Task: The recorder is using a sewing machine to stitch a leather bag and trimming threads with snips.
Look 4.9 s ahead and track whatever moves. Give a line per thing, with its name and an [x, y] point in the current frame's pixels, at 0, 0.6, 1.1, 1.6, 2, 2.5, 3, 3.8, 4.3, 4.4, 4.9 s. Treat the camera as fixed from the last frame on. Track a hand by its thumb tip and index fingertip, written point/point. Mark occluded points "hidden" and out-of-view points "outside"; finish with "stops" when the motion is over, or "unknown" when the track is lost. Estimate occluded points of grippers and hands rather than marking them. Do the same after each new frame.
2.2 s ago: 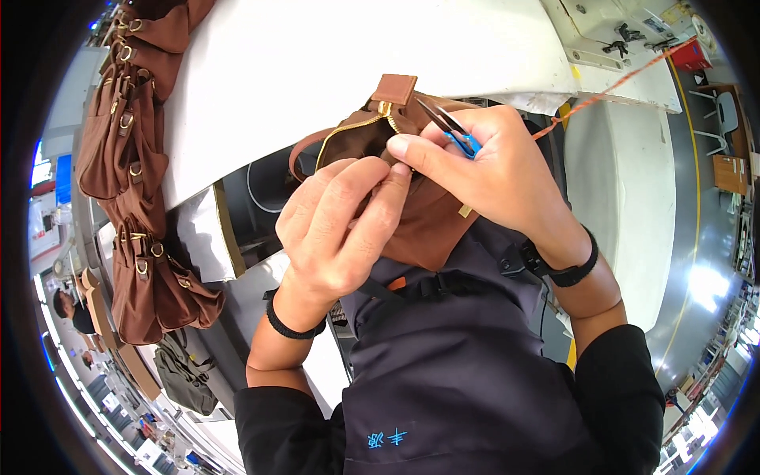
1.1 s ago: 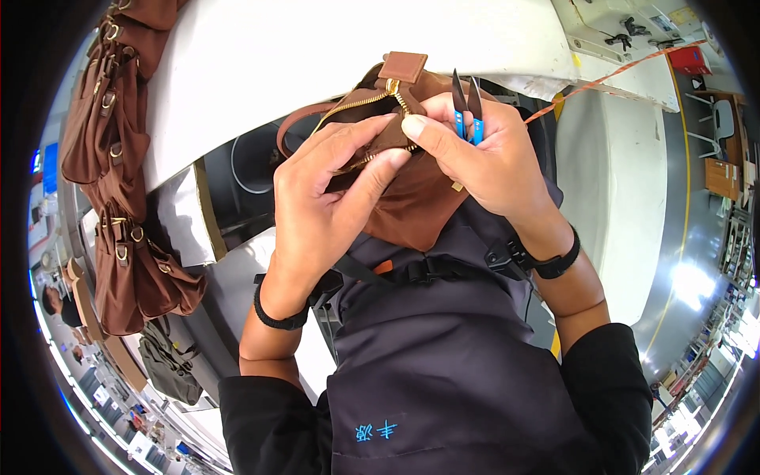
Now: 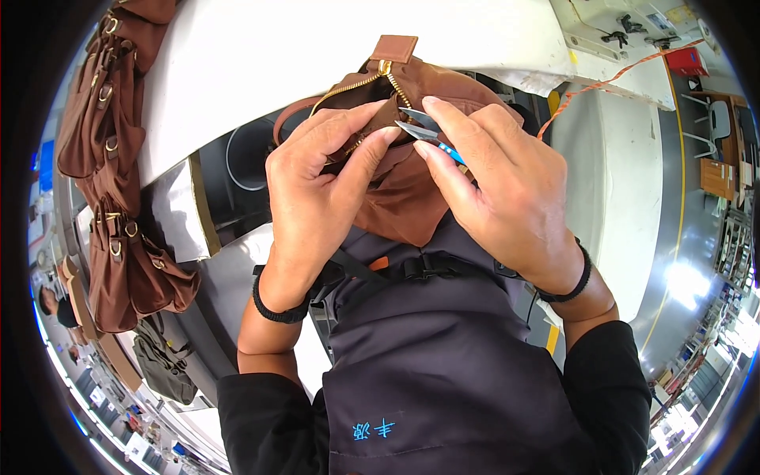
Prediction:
right hand: [439, 152]/[434, 106] [432, 151]/[428, 108] [433, 147]/[429, 108] [421, 146]/[425, 112] [418, 144]/[422, 120] [428, 145]/[430, 117] [428, 148]/[435, 122] [424, 147]/[434, 124] [427, 148]/[434, 120] [430, 150]/[434, 119] [420, 139]/[451, 129]

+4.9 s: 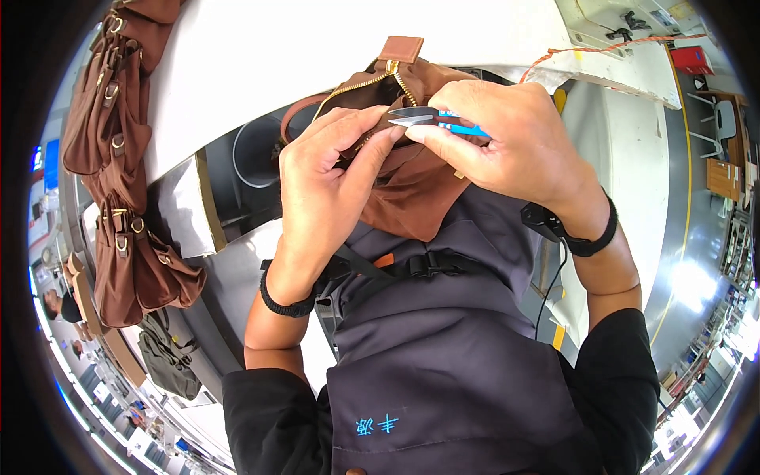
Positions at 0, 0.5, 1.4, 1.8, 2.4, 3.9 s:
brown leather zip bag: [410, 169] [411, 170] [413, 169] [424, 148] [414, 167] [421, 172]
blue thread snips: [439, 121] [439, 120] [436, 108] [478, 64] [446, 110] [454, 113]
left hand: [387, 134]/[389, 112] [389, 133]/[387, 111] [391, 131]/[393, 112] [389, 130]/[391, 110] [388, 130]/[394, 108] [400, 136]/[406, 112]
right hand: [423, 135]/[455, 125] [427, 130]/[446, 121] [423, 127]/[444, 104] [440, 84]/[460, 76] [440, 129]/[463, 114] [449, 134]/[470, 108]

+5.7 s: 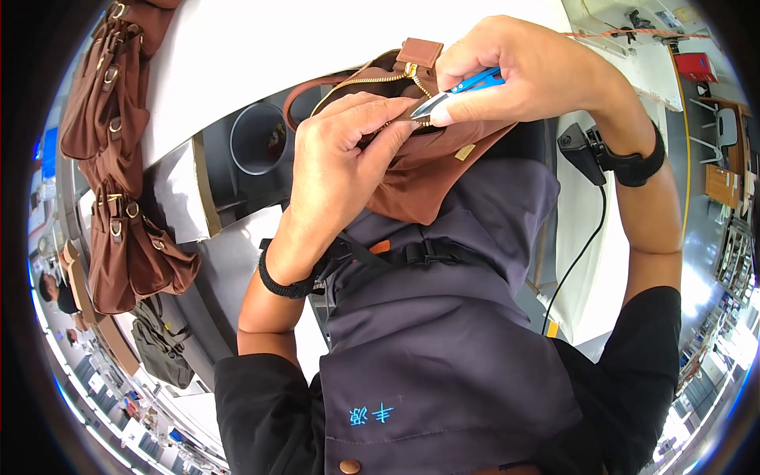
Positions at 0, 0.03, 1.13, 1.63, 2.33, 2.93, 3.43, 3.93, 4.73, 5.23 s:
brown leather zip bag: [422, 157] [422, 157] [416, 131] [414, 127] [418, 130] outside hidden hidden hidden hidden
blue thread snips: [457, 91] [457, 91] [555, 115] [541, 92] [541, 92] [498, 30] [517, 33] [526, 45] [546, 39] [541, 30]
left hand: [403, 125]/[411, 101] [406, 127]/[412, 101] [355, 81]/[361, 76] [294, 42]/[316, 68] [361, 166]/[349, 148] [140, 114]/[114, 148] unknown
right hand: [448, 115]/[466, 99] [447, 113]/[466, 97] [537, 96]/[519, 97] [520, 87]/[511, 80] [527, 86]/[514, 88] [474, 17]/[478, 8] [507, 31]/[510, 23] [514, 40]/[518, 34] [531, 29]/[531, 33] [528, 19]/[529, 22]

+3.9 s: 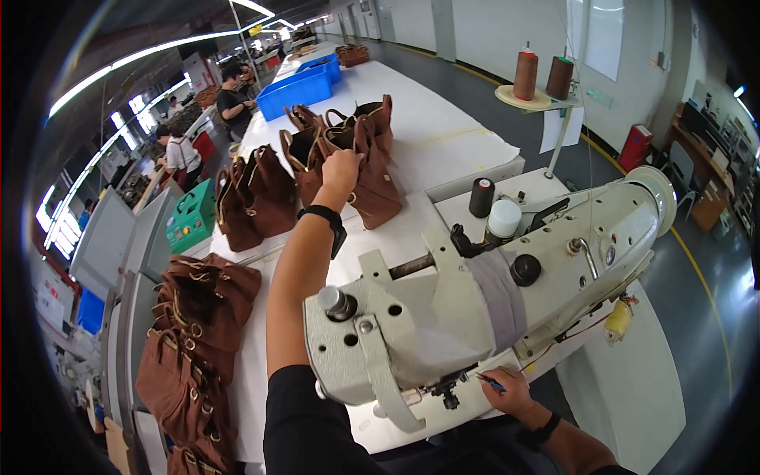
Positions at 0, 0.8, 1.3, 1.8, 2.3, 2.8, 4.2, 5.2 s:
brown leather zip bag: [368, 184] [344, 190] [344, 190] [344, 190] [344, 190] [344, 190] hidden hidden
blue thread snips: [492, 382] [510, 357] [503, 357] [500, 356] [500, 354] [498, 350] [494, 361] [474, 331]
brown leather zip bag: [176, 386] [176, 386] [159, 377] [143, 403] [121, 379] hidden [321, 372] [326, 372]
brown leather zip bag: hidden hidden hidden [197, 414] [197, 414] [197, 414] [127, 391] [196, 466]
left hand: [363, 154]/[351, 162] [231, 236]/[219, 215] [179, 326]/[175, 322] [62, 316]/[73, 332] unknown
right hand: [483, 383]/[485, 376] [494, 362]/[496, 362] [489, 363]/[491, 361] [487, 362]/[489, 359] [487, 361]/[490, 357] [486, 358]/[488, 353] [481, 368]/[484, 363] [470, 363]/[475, 343]

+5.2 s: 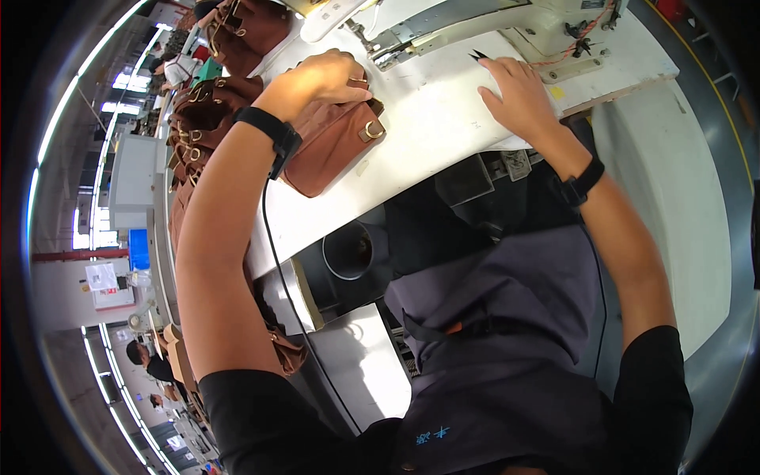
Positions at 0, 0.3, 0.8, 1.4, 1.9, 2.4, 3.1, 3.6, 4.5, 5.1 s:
brown leather zip bag: [330, 137] [279, 136] [273, 154] [290, 181] [302, 178] [302, 176] [308, 199] [297, 243] [311, 124] [302, 85]
brown leather zip bag: [182, 234] [199, 226] stops
left hand: [365, 95]/[358, 78] [263, 83]/[257, 72] [272, 160]/[254, 158] [280, 110]/[282, 97] [298, 101]/[297, 95] [297, 104]/[298, 93] [305, 117]/[293, 114] [288, 162]/[280, 155] [318, 161]/[357, 142] [292, 66]/[309, 55]
right hand: [485, 89]/[485, 64] [463, 101]/[459, 76] [354, 154]/[357, 121] [322, 111]/[322, 100] [326, 94]/[332, 90] [326, 95]/[334, 93] [326, 116]/[332, 109] [325, 173]/[337, 165] [366, 113]/[357, 98] [400, 18]/[402, 13]

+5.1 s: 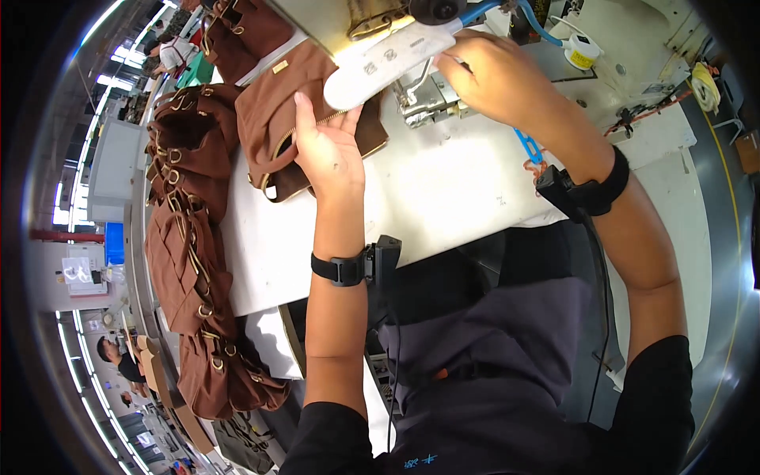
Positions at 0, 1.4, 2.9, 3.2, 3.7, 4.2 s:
brown leather zip bag: [303, 116] [321, 107] [327, 271] [335, 341] [356, 294] [372, 302]
left hand: [294, 94]/[315, 80] [316, 54]/[342, 51] [291, 246]/[313, 207] [265, 240]/[301, 214] [312, 179]/[321, 169] [323, 189]/[324, 173]
right hand: [440, 57]/[440, 48] [433, 50]/[442, 41] [362, 219]/[357, 179] [395, 272]/[380, 267] [394, 190]/[381, 166] [375, 171]/[394, 175]

